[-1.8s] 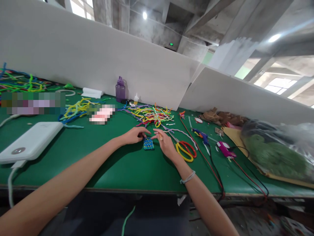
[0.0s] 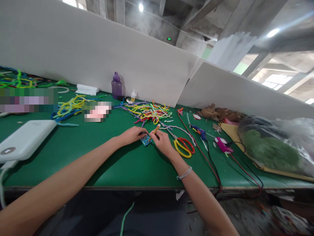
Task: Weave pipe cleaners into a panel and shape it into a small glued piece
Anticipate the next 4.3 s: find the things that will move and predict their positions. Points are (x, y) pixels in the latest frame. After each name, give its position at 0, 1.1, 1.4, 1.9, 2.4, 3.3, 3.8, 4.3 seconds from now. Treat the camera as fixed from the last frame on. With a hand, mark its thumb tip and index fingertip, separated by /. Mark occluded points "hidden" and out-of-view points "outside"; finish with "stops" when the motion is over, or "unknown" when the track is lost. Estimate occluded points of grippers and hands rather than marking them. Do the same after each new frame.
orange wooden stick: (155, 132) (154, 134) (156, 134) (157, 134) (157, 133) (159, 132) (162, 130) (162, 128)
left hand: (147, 135)/(148, 135) (146, 135)/(148, 135) (146, 135)/(148, 135) (146, 135)/(148, 135) (145, 135)/(148, 135) (146, 138)/(149, 132) (147, 133)/(142, 137) (146, 131)/(138, 137)
right hand: (151, 134)/(149, 136) (149, 138)/(148, 138) (152, 136)/(150, 136) (154, 134)/(152, 135) (155, 133)/(153, 134) (157, 131)/(155, 133) stops

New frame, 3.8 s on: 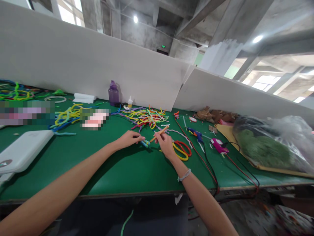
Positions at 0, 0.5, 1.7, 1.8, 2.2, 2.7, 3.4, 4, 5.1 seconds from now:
blue and green woven pipe cleaner panel: (145, 143) (143, 143) (143, 149) (142, 149) stops
orange wooden stick: (158, 134) (158, 132) (152, 138) stops
left hand: (144, 138)/(140, 143) (144, 136)/(136, 143) (145, 145)/(141, 142) (144, 146)/(141, 143) (143, 145)/(140, 143) (143, 143)/(142, 142) stops
right hand: (157, 133)/(154, 137) (156, 136)/(152, 136) (148, 139)/(147, 141) (149, 139)/(147, 141) (150, 138)/(149, 141) (147, 141)/(146, 142) (148, 139)/(146, 141) stops

